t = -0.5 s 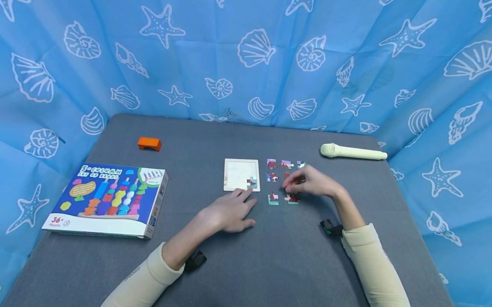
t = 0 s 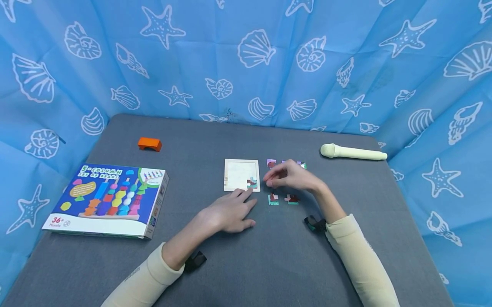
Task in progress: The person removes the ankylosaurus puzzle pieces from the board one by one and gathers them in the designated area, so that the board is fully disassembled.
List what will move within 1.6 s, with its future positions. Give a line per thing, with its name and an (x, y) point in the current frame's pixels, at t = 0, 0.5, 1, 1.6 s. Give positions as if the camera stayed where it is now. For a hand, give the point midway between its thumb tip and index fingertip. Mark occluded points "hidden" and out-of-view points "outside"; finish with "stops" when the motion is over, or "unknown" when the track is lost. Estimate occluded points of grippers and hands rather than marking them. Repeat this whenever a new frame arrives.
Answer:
right hand: (271, 183) (259, 179) (257, 181) (266, 179)

